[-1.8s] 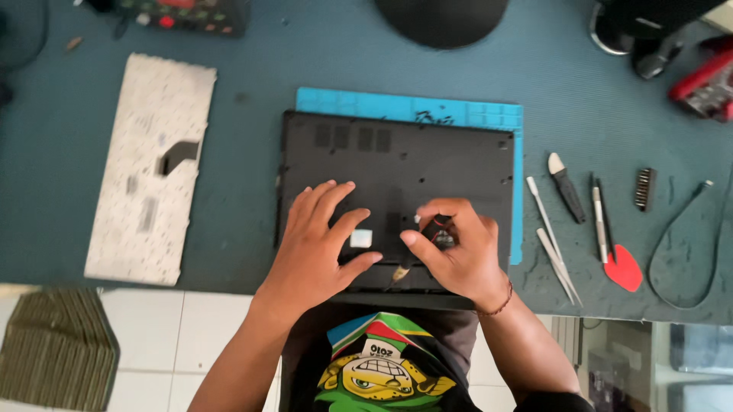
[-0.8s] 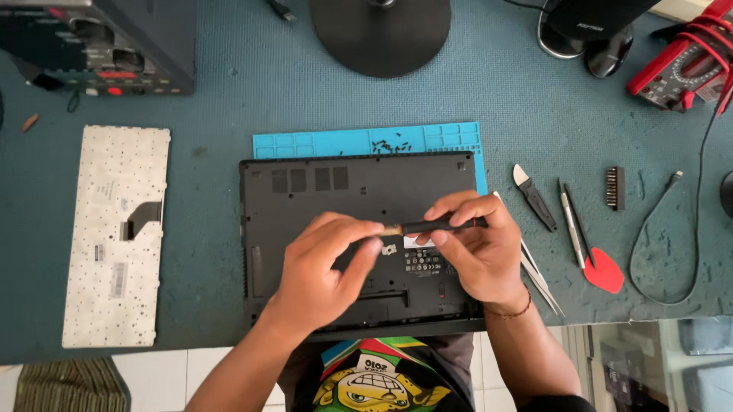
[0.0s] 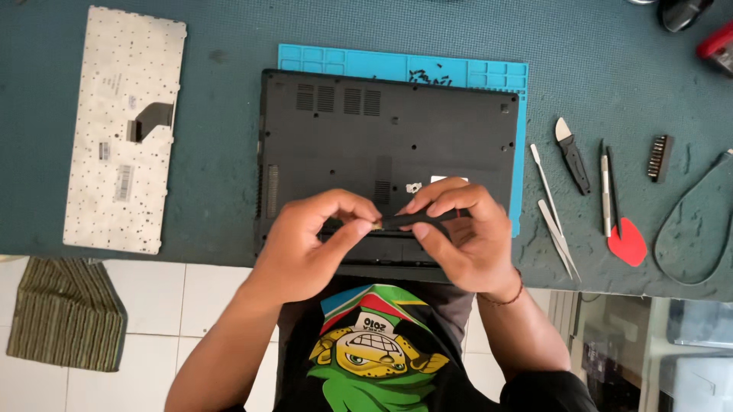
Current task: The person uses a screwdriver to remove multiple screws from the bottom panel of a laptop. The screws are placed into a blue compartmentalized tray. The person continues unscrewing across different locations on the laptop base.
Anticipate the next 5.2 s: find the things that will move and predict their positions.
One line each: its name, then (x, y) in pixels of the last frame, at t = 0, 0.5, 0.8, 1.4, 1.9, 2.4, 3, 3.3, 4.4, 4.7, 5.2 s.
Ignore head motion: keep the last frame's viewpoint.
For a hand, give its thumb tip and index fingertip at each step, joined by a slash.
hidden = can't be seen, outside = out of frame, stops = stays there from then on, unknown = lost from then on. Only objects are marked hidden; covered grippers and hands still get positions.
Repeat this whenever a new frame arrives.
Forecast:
black and red screwdriver with yellowish collar: (419, 219) (394, 241) (402, 249) (397, 245) (395, 243) (410, 234) (361, 232) (347, 237) (336, 240) stops
left hand: (367, 220)/(372, 216) (323, 252)/(325, 245) (335, 255)/(337, 247) (327, 248)/(329, 241) (327, 249)/(328, 244) (346, 254)/(335, 221) (346, 275)/(334, 222) (341, 268)/(334, 222) (338, 233)/(325, 199) stops
right hand: (418, 224)/(435, 211) (409, 243)/(429, 235) (423, 250)/(444, 244) (417, 242)/(435, 242) (420, 233)/(422, 234) (412, 229)/(449, 213) (353, 227)/(348, 220) (341, 232)/(332, 229) (347, 245)/(329, 231) (336, 241)/(343, 241) (331, 247)/(339, 243)

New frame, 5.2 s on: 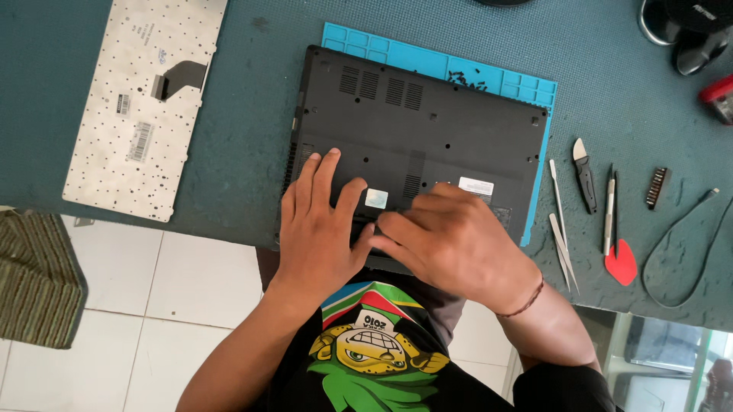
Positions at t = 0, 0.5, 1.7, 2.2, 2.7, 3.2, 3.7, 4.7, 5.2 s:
black and red screwdriver with yellowish collar: (382, 226) (384, 225) hidden hidden hidden hidden (460, 212) (529, 97) (513, 72)
left hand: (367, 226)/(362, 185) (367, 224)/(361, 185) (368, 226)/(361, 185) (367, 226)/(362, 186) (367, 226)/(362, 185) (367, 227)/(361, 184) (373, 223)/(367, 185) (433, 218)/(419, 192) (455, 182)/(450, 146)
right hand: (380, 231)/(384, 229) (381, 230)/(383, 223) (365, 228)/(400, 228) (382, 230)/(393, 236) (383, 237)/(374, 221) (385, 223)/(399, 237) (460, 222)/(481, 216) (538, 100)/(536, 96) (530, 75)/(518, 75)

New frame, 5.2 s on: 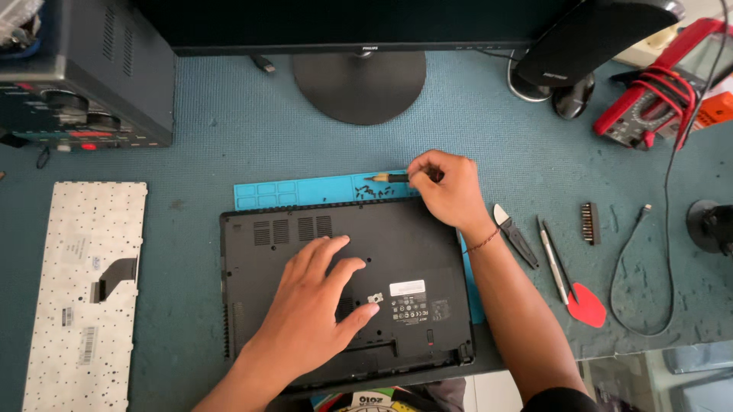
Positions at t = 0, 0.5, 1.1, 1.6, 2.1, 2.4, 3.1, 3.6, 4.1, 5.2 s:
black and red screwdriver with yellowish collar: (404, 177) (407, 184) (427, 236) (429, 320) (428, 334) (429, 335) (436, 340) (436, 340) (464, 356) (498, 378)
left hand: (372, 304)/(361, 269) (373, 303)/(359, 269) (358, 297)/(348, 251) (374, 328)/(383, 310) (373, 340)/(378, 325) (371, 331)/(374, 324) (399, 342)/(403, 345) (396, 342)/(388, 333) (413, 358)/(401, 349) (439, 367)/(443, 375)
right hand: (419, 176)/(410, 179) (421, 181)/(413, 185) (442, 230)/(436, 233) (437, 320)/(438, 312) (432, 334)/(436, 329) (435, 335)/(435, 329) (439, 338)/(440, 332) (437, 338)/(439, 333) (479, 356)/(475, 346) (505, 378)/(513, 363)

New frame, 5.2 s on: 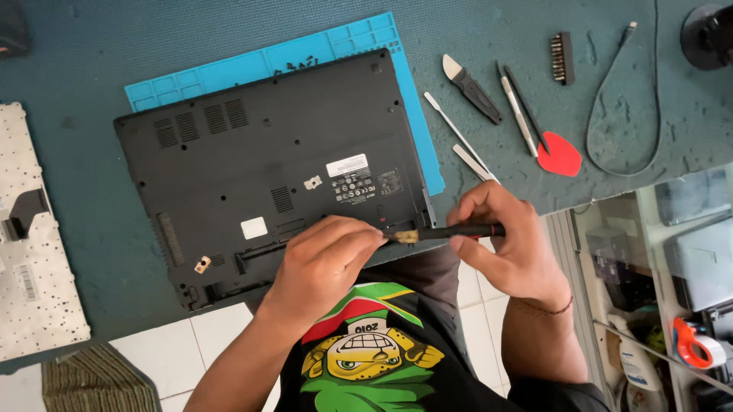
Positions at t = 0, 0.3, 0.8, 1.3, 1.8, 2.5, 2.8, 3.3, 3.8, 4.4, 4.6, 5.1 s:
black and red screwdriver with yellowish collar: (444, 232) (479, 219) (487, 222) (463, 221) (463, 221) (464, 222) (457, 226) (452, 219) (460, 217) (465, 228) (465, 223) (459, 224)
left hand: (379, 233)/(383, 240) (414, 237)/(414, 221) (440, 241)/(435, 204) (434, 232)/(435, 199) (433, 215)/(424, 215) (432, 235)/(424, 201) (440, 239)/(427, 201) (439, 229)/(427, 230) (428, 224)/(418, 229) (423, 230)/(417, 236) stops
right hand: (454, 234)/(461, 217) (488, 225)/(519, 200) (481, 225)/(497, 198) (461, 224)/(455, 203) (460, 216)/(445, 220) (448, 220)/(442, 208) (467, 224)/(447, 209) (460, 222)/(452, 213) (454, 216)/(488, 233) (450, 206)/(481, 229) (438, 203)/(452, 201) (453, 228)/(474, 231)

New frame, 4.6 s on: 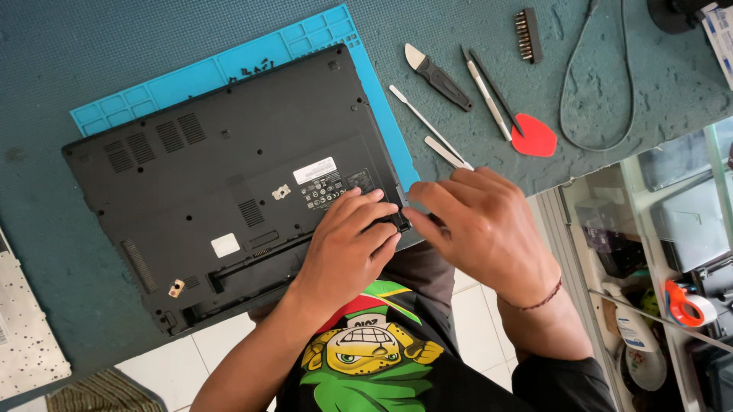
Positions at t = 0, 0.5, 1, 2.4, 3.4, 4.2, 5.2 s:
black and red screwdriver with yellowish collar: (435, 222) (431, 223) (442, 222) (443, 223) (450, 231) (459, 215) (420, 212)
left hand: (397, 230)/(393, 234) (395, 228)/(393, 236) (396, 229)/(392, 237) (383, 228)/(383, 238) (377, 232)/(371, 233) (410, 239)/(388, 199) (399, 234)/(384, 209)
right hand: (406, 203)/(420, 200) (425, 227)/(447, 228) (432, 227)/(451, 218) (429, 231)/(453, 214) (455, 223)/(462, 221) (449, 212)/(456, 207) (407, 206)/(423, 210)

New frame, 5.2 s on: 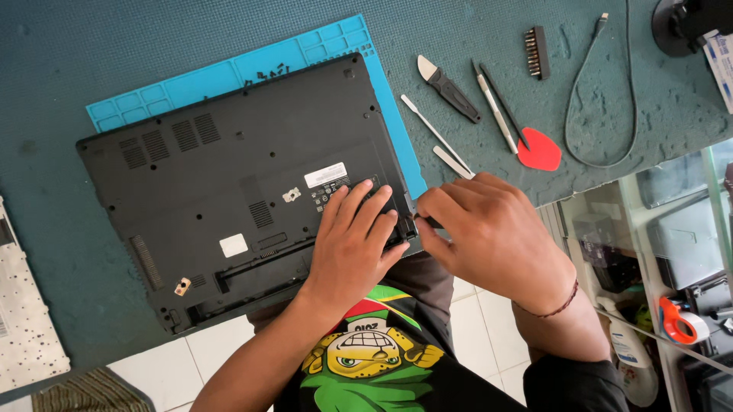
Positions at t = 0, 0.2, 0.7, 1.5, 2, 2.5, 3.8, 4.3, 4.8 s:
black and red screwdriver with yellowish collar: (431, 220) (419, 219) (422, 224) (427, 221) (430, 223) (429, 224) (416, 228) stops
right hand: (418, 213)/(435, 218) (413, 212)/(437, 222) (417, 230)/(443, 227) (403, 218)/(455, 220) (414, 221)/(459, 225) (409, 223)/(458, 228) (418, 228)/(440, 237) (425, 228)/(443, 238) (422, 225)/(443, 232)

